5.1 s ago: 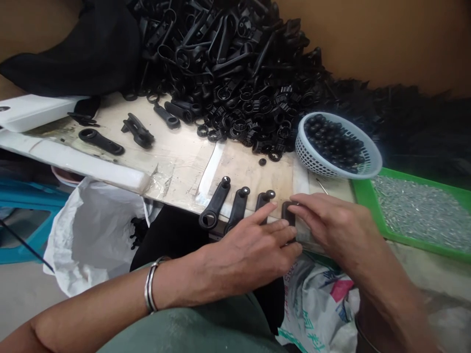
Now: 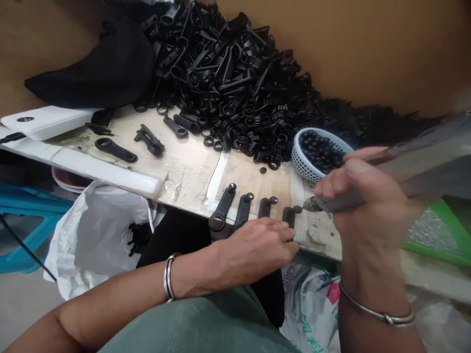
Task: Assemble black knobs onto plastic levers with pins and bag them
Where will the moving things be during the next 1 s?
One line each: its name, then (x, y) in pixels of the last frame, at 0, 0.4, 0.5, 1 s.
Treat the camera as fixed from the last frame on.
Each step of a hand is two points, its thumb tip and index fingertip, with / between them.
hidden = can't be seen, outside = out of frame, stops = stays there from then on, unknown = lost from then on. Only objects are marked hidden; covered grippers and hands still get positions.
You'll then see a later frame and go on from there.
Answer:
gray electric screwdriver: (390, 176) (412, 213) (408, 220) (389, 228)
left hand: (285, 251)/(288, 253) (281, 248)/(291, 251) (274, 242)/(295, 242) (265, 247)/(272, 236)
right hand: (347, 163)/(357, 165) (460, 166)/(465, 160) (454, 177)/(455, 172) (427, 193)/(432, 183)

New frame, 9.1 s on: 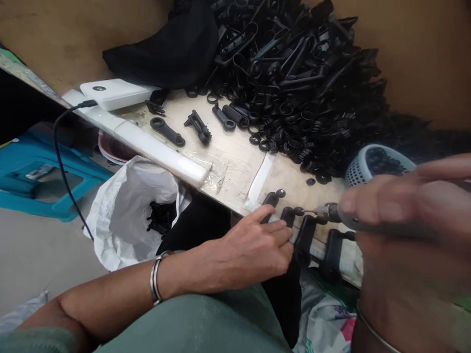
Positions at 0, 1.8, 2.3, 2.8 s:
gray electric screwdriver: (394, 222) hidden hidden (360, 203)
black plastic lever with knob: (287, 220) (284, 232) stops
black plastic lever with knob: (271, 202) (270, 208) stops
left hand: (288, 251)/(283, 250) (265, 243)/(278, 229) (265, 250)/(275, 234) (265, 247)/(273, 233)

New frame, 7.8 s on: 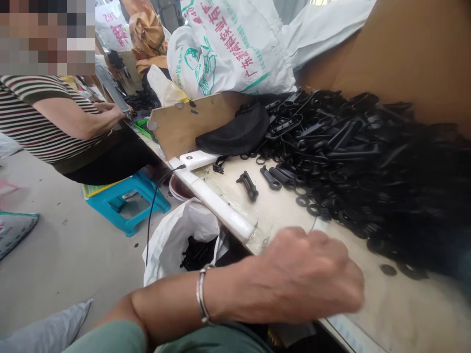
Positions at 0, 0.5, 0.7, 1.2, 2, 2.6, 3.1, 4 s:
black plastic lever: hidden hidden hidden hidden hidden (326, 278) (322, 287) (328, 291)
black plastic lever: (282, 177) (282, 177) (283, 177) (276, 179) (434, 332) outside outside (378, 351)
black plastic lever with side tab: hidden hidden (339, 294) (339, 294) (339, 294) (339, 294) (391, 321) outside
left hand: (339, 268)/(322, 276) (337, 281)/(324, 278) (281, 215)/(276, 213) (257, 207)/(259, 216) outside/(372, 348) (335, 339)/(331, 321) outside (334, 352)/(346, 338)

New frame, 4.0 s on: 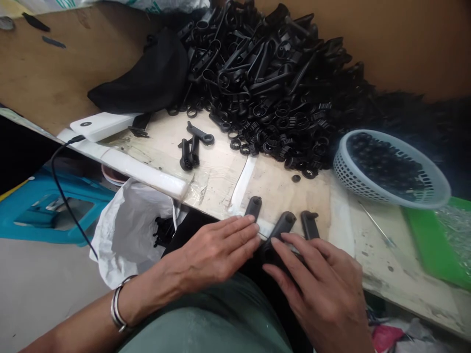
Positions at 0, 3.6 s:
black plastic lever: (278, 236) (290, 226)
left hand: (251, 252)/(261, 238) (308, 288)/(301, 263)
right hand: (280, 264)/(281, 243) (351, 248)/(349, 231)

